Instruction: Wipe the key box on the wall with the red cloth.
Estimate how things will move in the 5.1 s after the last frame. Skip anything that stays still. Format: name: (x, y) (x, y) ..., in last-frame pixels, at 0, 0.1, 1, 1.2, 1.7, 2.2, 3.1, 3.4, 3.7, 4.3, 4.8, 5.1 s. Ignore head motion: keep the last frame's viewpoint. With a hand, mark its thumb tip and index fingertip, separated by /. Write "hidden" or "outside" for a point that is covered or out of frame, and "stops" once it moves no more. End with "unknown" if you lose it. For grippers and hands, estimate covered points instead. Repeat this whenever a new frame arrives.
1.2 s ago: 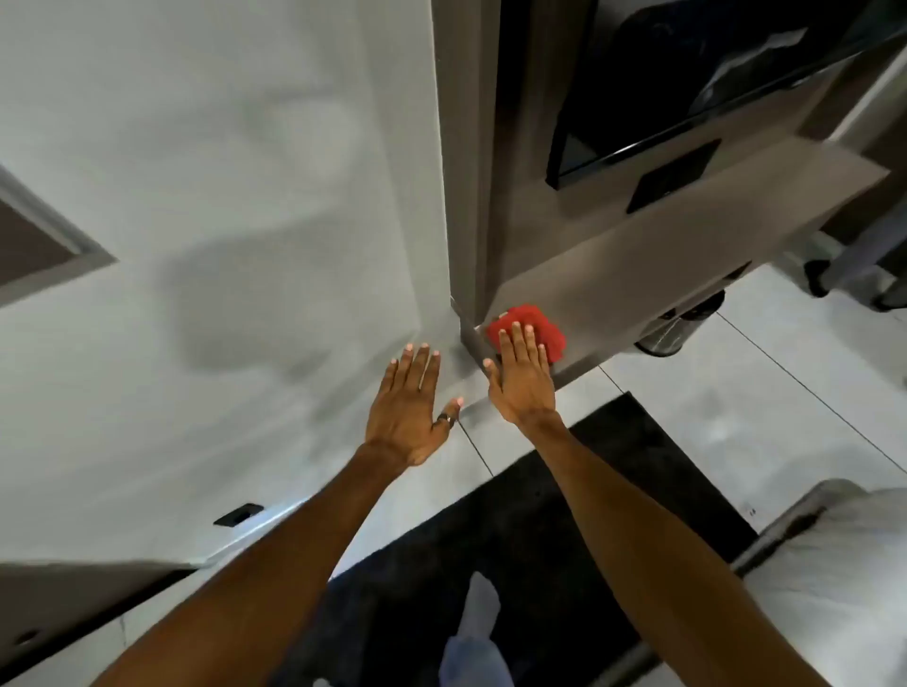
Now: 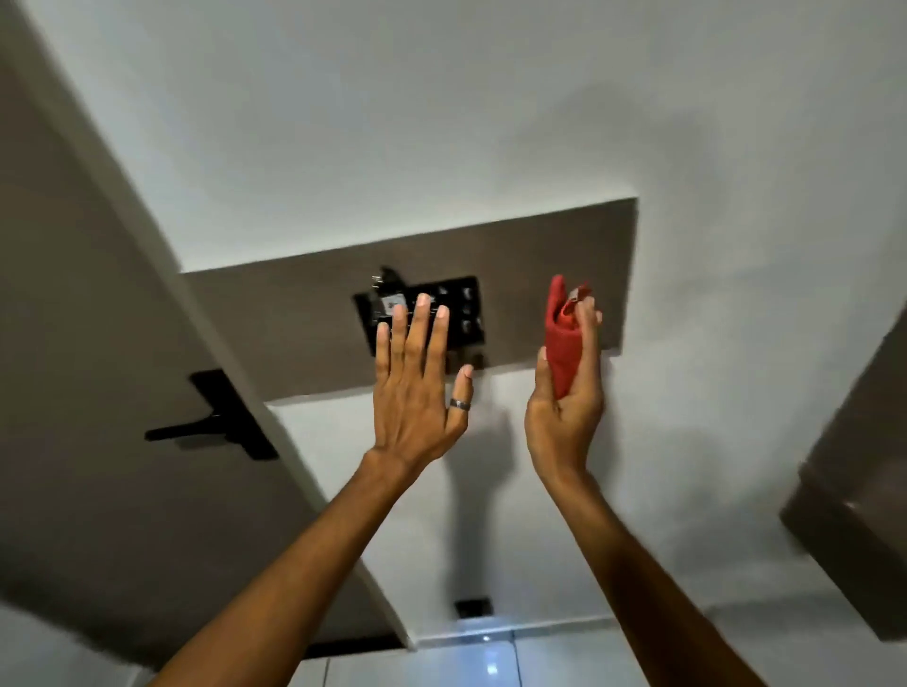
red cloth: (564, 333) (499, 318) (456, 299) (455, 299) (457, 298) (468, 294) (465, 316) (460, 289) (467, 286) (461, 304) (430, 318) (406, 327)
left hand: (461, 362)/(434, 306) (403, 353)/(369, 298) (344, 307)/(317, 264) (344, 306)/(316, 264) (346, 309)/(319, 265) (347, 309)/(319, 264) (345, 309)/(318, 265) (345, 311)/(318, 267) stops
right hand: (543, 354)/(582, 307) (491, 355)/(517, 297) (424, 318)/(440, 282) (426, 314)/(438, 274) (424, 309)/(434, 273) (434, 306)/(444, 271) (433, 337)/(438, 304) (428, 317)/(432, 278) (429, 305)/(434, 267) (426, 316)/(435, 284) (400, 338)/(408, 305) (370, 341)/(380, 311)

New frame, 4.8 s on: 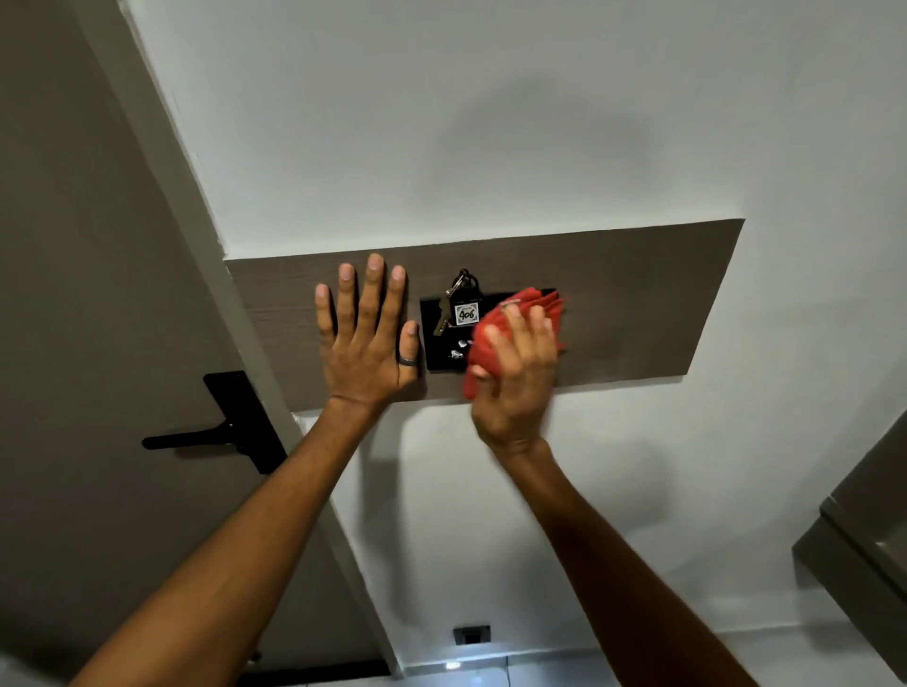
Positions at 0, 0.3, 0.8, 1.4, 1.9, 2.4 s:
red cloth: (516, 333) (481, 341) (482, 343) (543, 343) (540, 302) (594, 464)
left hand: (405, 316)/(385, 266) (401, 318)/(385, 268) (400, 320)/(384, 268) (401, 325)/(385, 276) (401, 322)/(387, 271) (475, 469)/(445, 420)
right hand: (480, 353)/(491, 316) (436, 353)/(453, 321) (441, 353)/(456, 321) (505, 359)/(514, 326) (489, 319)/(499, 280) (619, 439)/(598, 429)

